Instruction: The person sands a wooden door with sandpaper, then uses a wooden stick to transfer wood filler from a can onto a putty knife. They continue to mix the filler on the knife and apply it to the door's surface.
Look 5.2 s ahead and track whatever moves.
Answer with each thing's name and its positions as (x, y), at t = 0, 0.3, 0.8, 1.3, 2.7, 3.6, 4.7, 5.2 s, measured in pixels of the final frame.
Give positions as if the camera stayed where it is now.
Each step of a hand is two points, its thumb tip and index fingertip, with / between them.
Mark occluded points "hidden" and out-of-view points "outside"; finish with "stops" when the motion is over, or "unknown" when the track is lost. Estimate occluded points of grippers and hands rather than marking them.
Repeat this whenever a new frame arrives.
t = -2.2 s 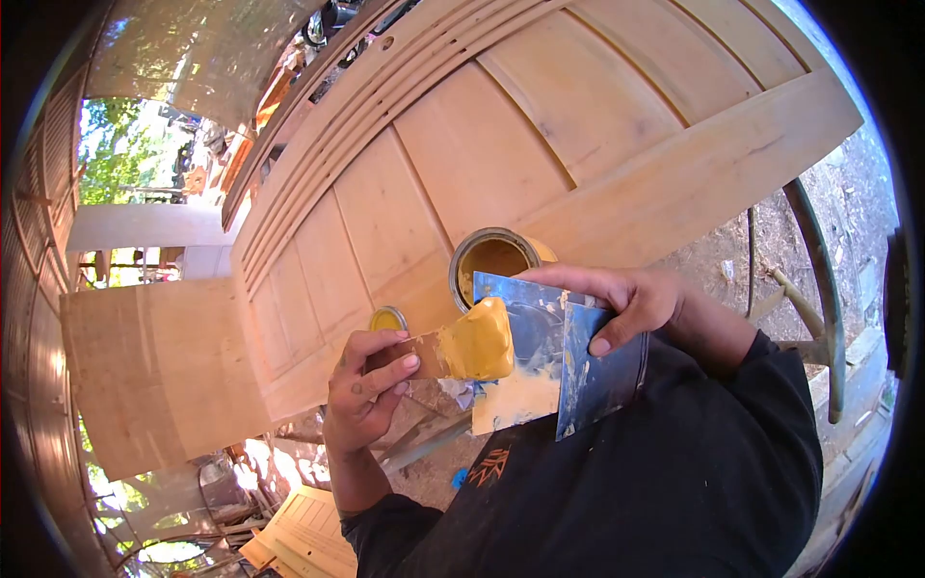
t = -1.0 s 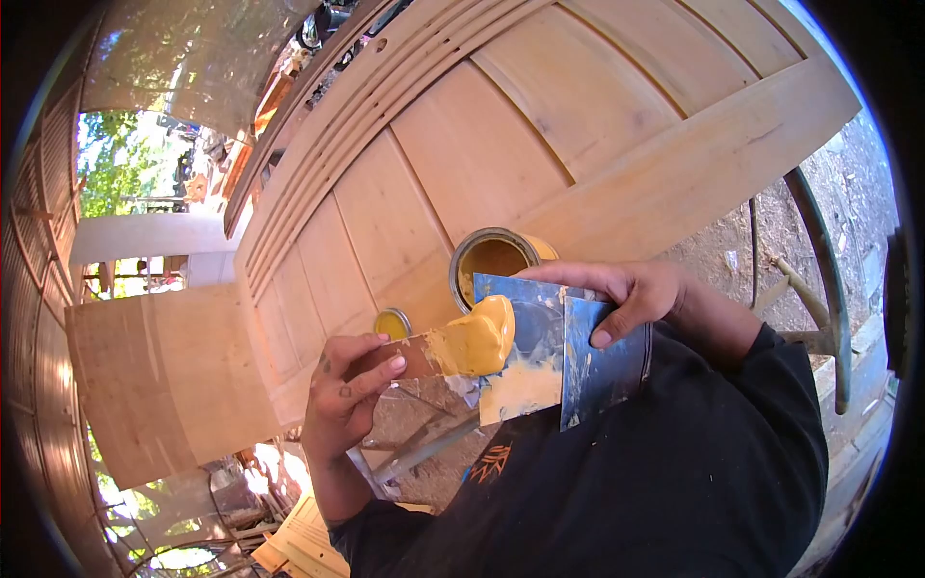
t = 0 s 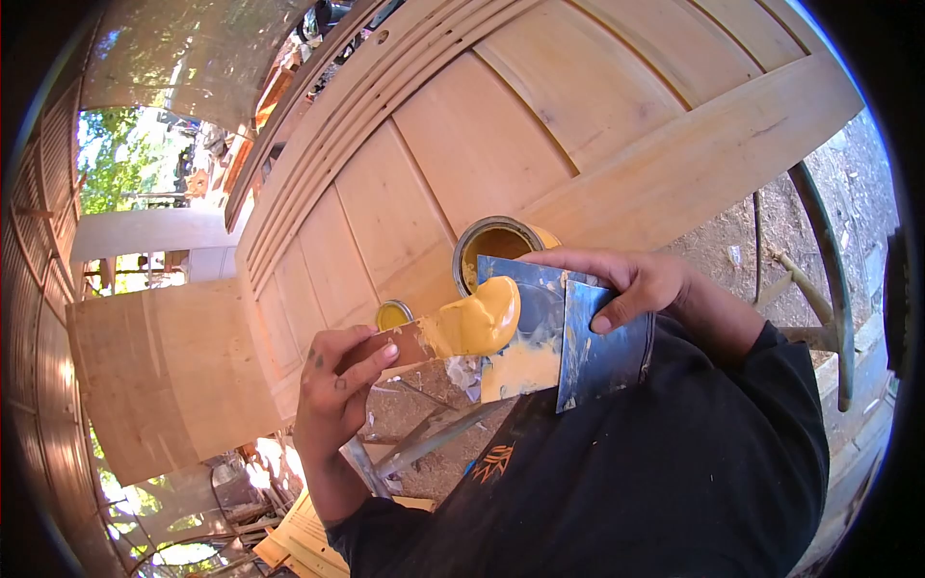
wooden stick with yellow filler tip: (409, 344) (404, 328) (395, 311) (414, 307) (398, 322) (388, 301) (412, 302) (405, 314)
blue metal putty knives: (562, 332) (560, 315) (553, 303) (539, 308) (546, 307) (536, 290) (526, 281) (535, 290)
left hand: (377, 368)/(396, 349) (364, 358)/(384, 338) (369, 325)/(351, 302) (390, 310)/(397, 291) (359, 325)/(371, 310) (384, 309)/(356, 299) (405, 309)/(397, 292) (392, 319)/(389, 303)
right hand: (598, 338)/(517, 270) (592, 324)/(521, 253) (585, 317)/(512, 232) (572, 319)/(501, 236) (582, 318)/(507, 242) (575, 302)/(499, 226) (562, 295)/(487, 215) (567, 297)/(499, 226)

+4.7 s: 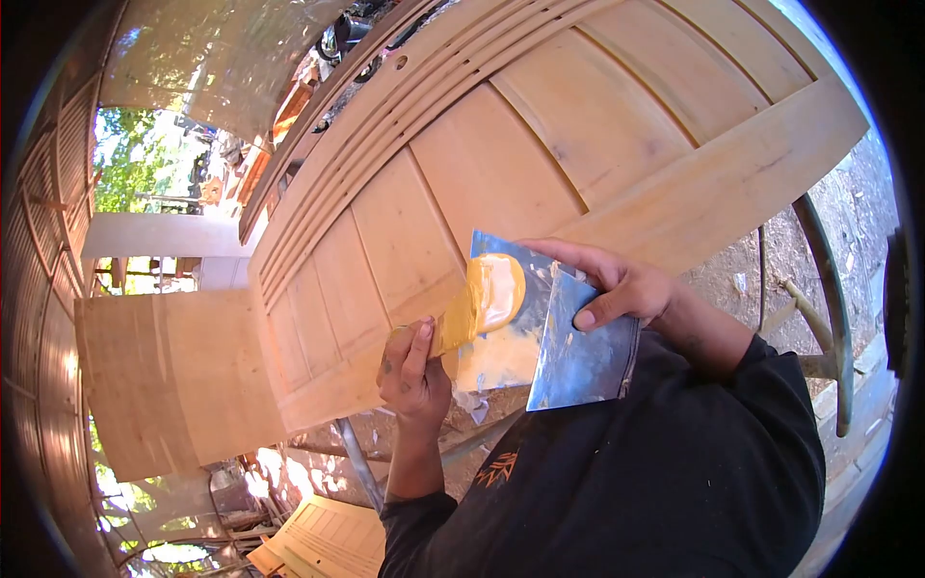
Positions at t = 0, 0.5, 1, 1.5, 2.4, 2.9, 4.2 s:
wooden stick with yellow filler tip: (438, 334) (429, 344) (452, 316) (419, 316) (440, 344) (397, 337) (402, 349)
blue metal putty knives: (548, 321) (556, 329) (541, 326) (554, 313) (544, 324) (547, 324) (528, 321)
left hand: (430, 339)/(425, 325) (415, 348)/(415, 333) (446, 340)/(432, 296) (425, 342)/(405, 300) (444, 331)/(428, 299) (403, 340)/(397, 317) (393, 357)/(410, 340)
right hand: (581, 335)/(514, 256) (585, 336)/(523, 266) (573, 341)/(509, 264) (588, 325)/(528, 246) (573, 336)/(510, 262) (578, 336)/(513, 264) (560, 328)/(505, 261)

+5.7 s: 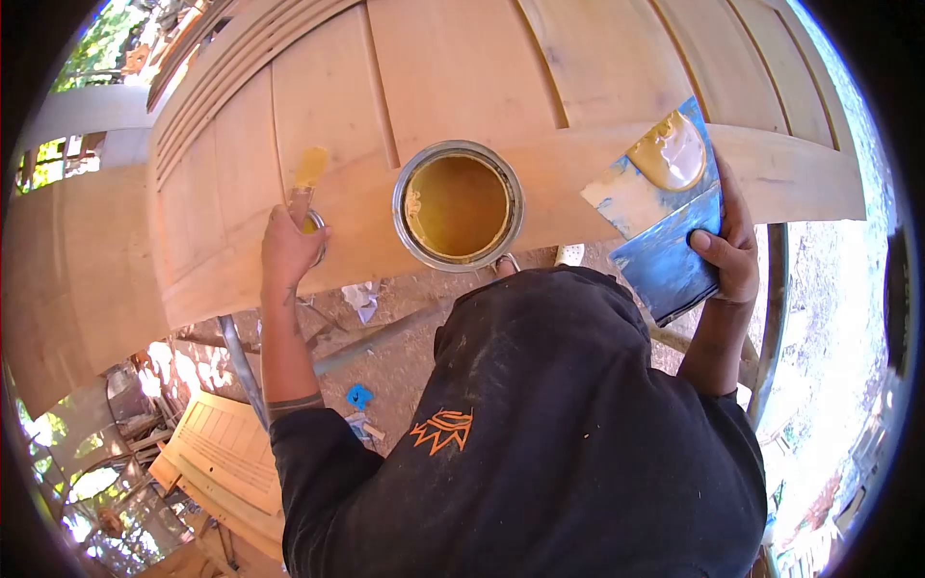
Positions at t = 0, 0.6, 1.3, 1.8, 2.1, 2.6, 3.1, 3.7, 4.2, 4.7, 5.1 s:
wooden stick with yellow filler tip: (301, 205) (217, 241) (443, 216) (468, 214) (480, 204) (468, 210) (473, 225) (469, 212) (425, 181) (416, 209) (473, 221)
blue metal putty knives: (665, 214) (670, 224) (642, 216) (647, 216) (659, 212) (682, 226) (672, 256) (673, 241) (677, 241) (672, 249) (675, 263)
round metal can lid: (314, 231) (308, 220) (509, 211) (502, 177) (521, 207) (536, 235) stops
left hand: (331, 230)/(293, 222) (243, 245)/(245, 232) (507, 251)/(425, 123) (485, 252)/(432, 134) (516, 277)/(441, 134) (458, 258)/(419, 165) (425, 232)/(492, 175) (393, 237)/(479, 166) (370, 208)/(437, 127) (425, 190)/(445, 146) (424, 208)/(527, 172)
right hand: (702, 238)/(695, 146) (702, 246)/(698, 166) (668, 239)/(669, 159) (667, 238)/(670, 159) (685, 241)/(692, 163) (703, 258)/(714, 176) (712, 294)/(685, 168) (696, 288)/(700, 163) (695, 289)/(718, 176) (709, 293)/(686, 156) (709, 307)/(686, 166)

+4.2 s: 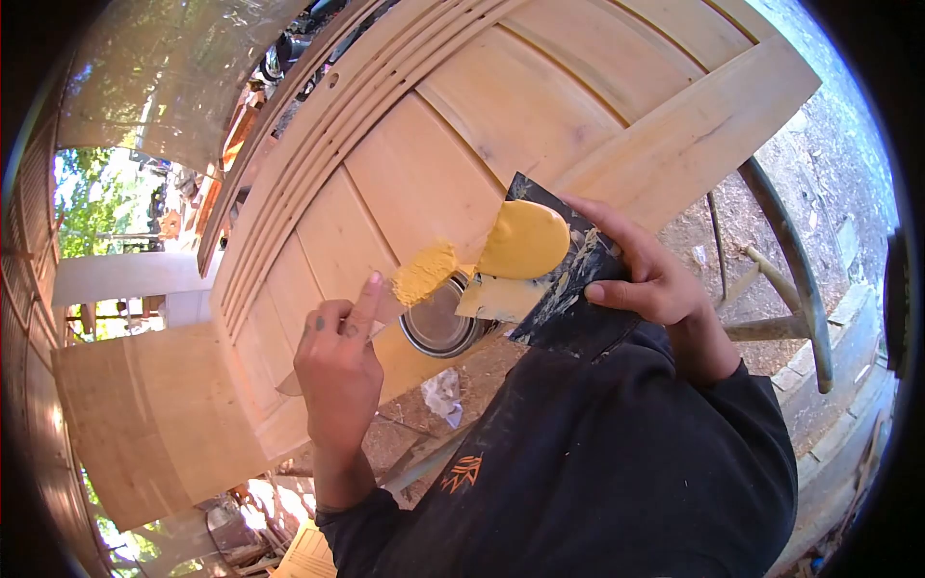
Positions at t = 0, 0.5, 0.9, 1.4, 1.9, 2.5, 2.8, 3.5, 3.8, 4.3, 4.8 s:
wooden stick with yellow filler tip: (383, 306) (377, 324) (403, 321) (395, 329) (388, 337) (389, 333) (387, 329) (388, 340) (398, 325) (402, 285) (363, 287)
blue metal putty knives: (549, 270) (550, 277) (550, 287) (554, 301) (555, 308) (550, 310) (547, 311) (537, 308) (534, 311) (525, 356) (527, 324)
left hand: (362, 330)/(373, 276) (384, 311)/(374, 288) (385, 322)/(407, 288) (376, 334)/(407, 297) (371, 338)/(383, 305) (374, 331)/(389, 300) (368, 332)/(384, 300) (405, 348)/(409, 336) (408, 337)/(409, 312) (394, 289)/(393, 242) (369, 303)/(353, 258)
right hand: (593, 295)/(559, 201) (593, 293)/(543, 199) (591, 305)/(537, 210) (591, 320)/(544, 225) (593, 325)/(547, 227) unknown

